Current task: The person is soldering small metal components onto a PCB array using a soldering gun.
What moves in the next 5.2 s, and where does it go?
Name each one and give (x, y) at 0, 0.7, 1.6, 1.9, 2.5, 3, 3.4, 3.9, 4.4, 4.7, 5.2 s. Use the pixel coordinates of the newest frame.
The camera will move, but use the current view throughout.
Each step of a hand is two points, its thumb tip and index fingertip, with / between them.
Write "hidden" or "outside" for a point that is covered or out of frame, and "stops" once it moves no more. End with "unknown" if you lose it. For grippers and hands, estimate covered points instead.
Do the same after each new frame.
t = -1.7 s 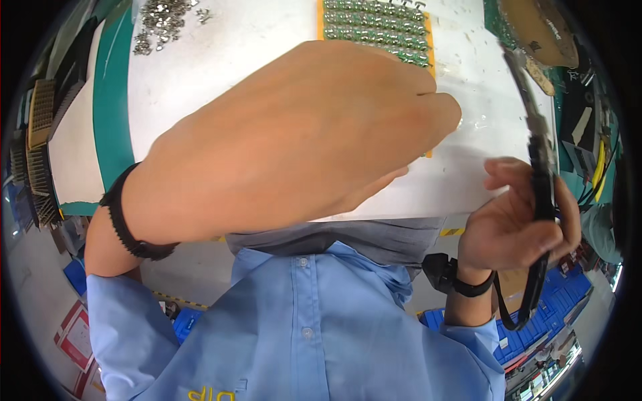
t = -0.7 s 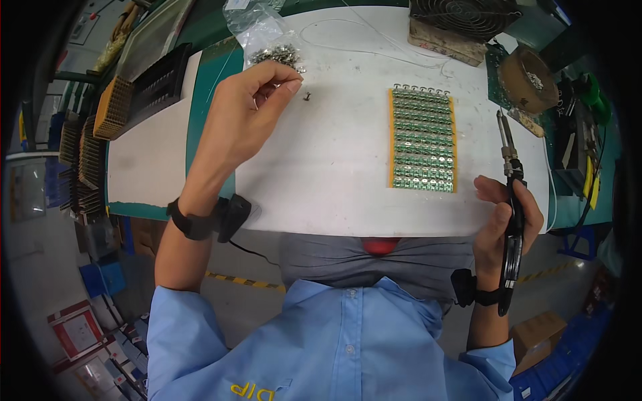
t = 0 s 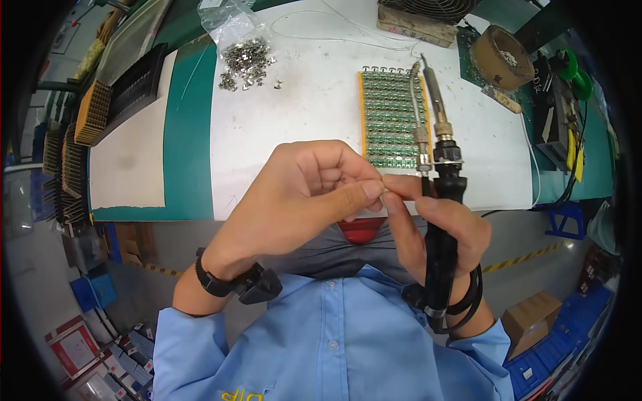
black soldering gun: (447, 160) (488, 188) (498, 237) (496, 230) (496, 231) (478, 219) (471, 215) stops
small metal component: (385, 188) (428, 187) hidden hidden hidden hidden hidden hidden hidden hidden hidden
left hand: (377, 189)/(378, 184) (408, 197)/(415, 191) (420, 158)/(411, 149) (415, 168)/(408, 159) (420, 177)/(416, 167) (435, 177)/(434, 168) (429, 177)/(427, 168) (415, 175)/(415, 164) (424, 179)/(426, 168) (426, 174)/(428, 162) (420, 179)/(422, 167)
right hand: (385, 210)/(406, 197) (433, 204)/(478, 200) (511, 306)/(522, 243) (506, 298)/(512, 238) (508, 301)/(510, 238) (488, 281)/(490, 225) (480, 278)/(482, 221) (481, 283)/(481, 221) (470, 288)/(483, 218) (479, 281)/(485, 220) (460, 294)/(484, 217)

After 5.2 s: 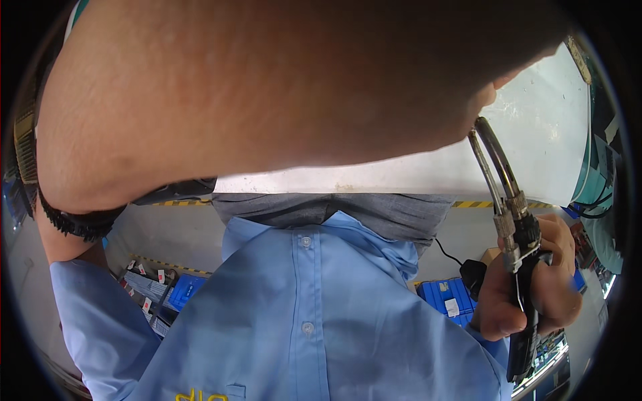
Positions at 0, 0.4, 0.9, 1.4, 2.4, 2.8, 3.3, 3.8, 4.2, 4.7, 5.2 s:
black soldering gun: (525, 235) (522, 235) (519, 236) (521, 234) (522, 234) (521, 234) (521, 234) (521, 235) (522, 233) (525, 234) (555, 241)
left hand: (446, 125)/(456, 103) (423, 116)/(433, 93) (438, 123)/(451, 101) (421, 114)/(437, 89) (382, 103)/(401, 75) (399, 108)/(419, 81) (366, 104)/(390, 72) (363, 107)/(390, 73) (365, 107)/(392, 74) (390, 110)/(421, 79) (404, 103)/(441, 74)
right hand: (458, 344)/(545, 267) (450, 341)/(544, 269) (494, 339)/(539, 267) (484, 341)/(539, 265) (457, 347)/(546, 267) (484, 341)/(542, 266) (454, 343)/(548, 269) (463, 346)/(546, 268) (495, 335)/(538, 263) (499, 336)/(542, 262) (540, 353)/(575, 277)

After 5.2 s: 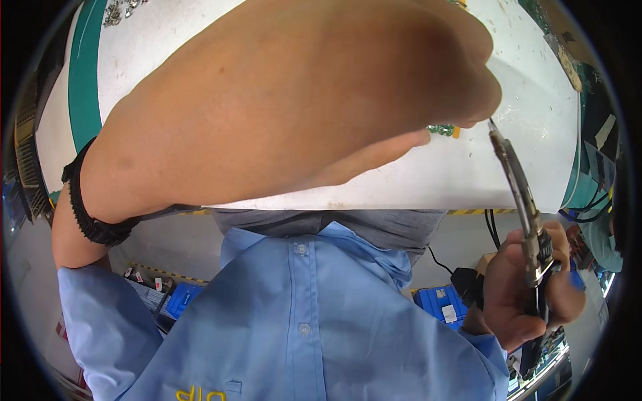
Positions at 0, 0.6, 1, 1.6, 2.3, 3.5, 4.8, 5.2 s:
black soldering gun: (539, 249) (584, 163) (575, 155) (573, 148) (570, 149) (568, 152) (584, 159) (559, 135)
green PCB array with yellow edges: (441, 128) (441, 128) (441, 128) (441, 128) (441, 128) (441, 128) (441, 128) (425, 18)
left hand: (392, 125)/(427, 97) (407, 140)/(454, 110) (402, 140)/(446, 111) (406, 143)/(449, 109) (405, 147)/(450, 114) (405, 137)/(448, 104) (440, 91)/outside (442, 56)/outside
right hand: (527, 354)/(559, 281) (579, 262)/(593, 175) (574, 243)/(589, 165) (574, 243)/(589, 159) (563, 247)/(581, 159) (559, 250)/(579, 163) (512, 217)/(568, 170) (483, 158)/(526, 146)

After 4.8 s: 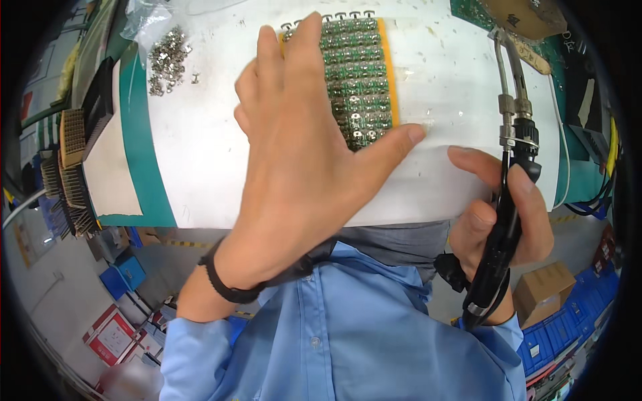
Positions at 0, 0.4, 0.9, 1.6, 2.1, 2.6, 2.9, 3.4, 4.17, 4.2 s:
black soldering gun: (523, 142) (511, 130) (521, 140) (503, 144) (506, 156) (504, 158) (511, 146) (519, 128) (529, 168) (530, 171)
green PCB array with yellow edges: (346, 85) (347, 83) (298, 192) outside outside outside outside stops
green PCB array with yellow edges: hidden hidden hidden hidden hidden hidden hidden (76, 121) (75, 104) (88, 104)
left hand: (389, 128)/(307, 29) (380, 101)/(302, 11) (159, 155)/(324, 77) unknown
right hand: (452, 217)/(505, 161) (436, 173)/(469, 152) (464, 161)/(502, 154) (462, 163)/(481, 157) (464, 195)/(492, 183) (465, 197)/(494, 184) (480, 178)/(498, 162) (499, 153)/(512, 136) (486, 200)/(513, 173) (485, 213)/(512, 183)

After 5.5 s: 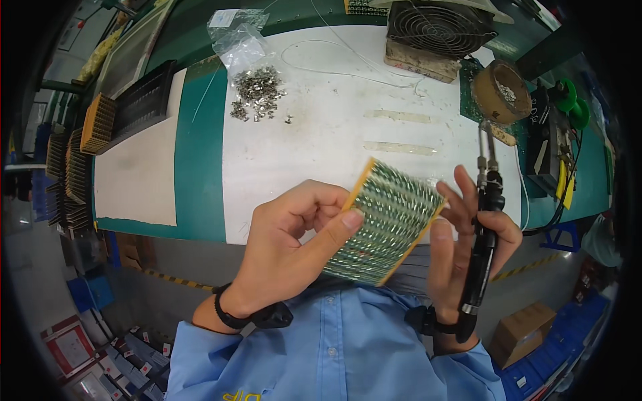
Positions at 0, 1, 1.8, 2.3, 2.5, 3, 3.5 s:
black soldering gun: (492, 187) (450, 174) (448, 173) (443, 175) (428, 187) (426, 214) (428, 204)
green PCB array with yellow edges: (383, 223) (395, 155) (398, 152) stops
small metal component: hidden hidden hidden hidden (364, 178) (373, 203) (382, 231)
left hand: (357, 221)/(358, 205) (378, 135)/(374, 109) (314, 133)/(310, 116) (295, 120)/(291, 124) (348, 167)/(351, 175) (376, 214)/(373, 224) (370, 232)/(369, 225)
right hand: (431, 224)/(474, 213) (405, 203)/(429, 204) (416, 193)/(426, 198) (411, 202)/(428, 202) (393, 223)/(413, 223) (399, 252)/(414, 251) (380, 241)/(408, 246)

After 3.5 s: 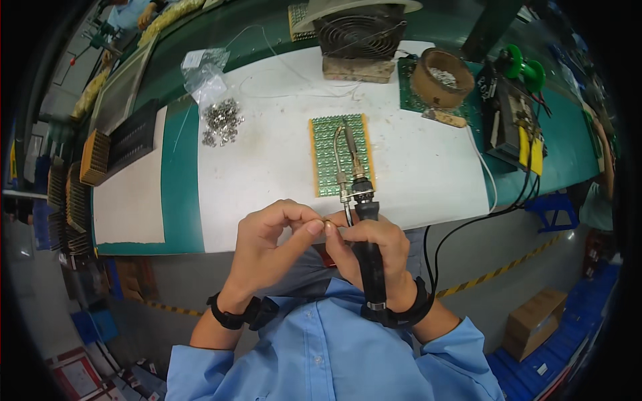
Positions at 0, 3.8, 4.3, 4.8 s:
black soldering gun: (363, 191) (364, 155) (367, 154) (377, 150)
right hand: (326, 232)/(346, 231) (349, 217)/(356, 142) (359, 191)/(372, 151) (369, 186)/(393, 144)

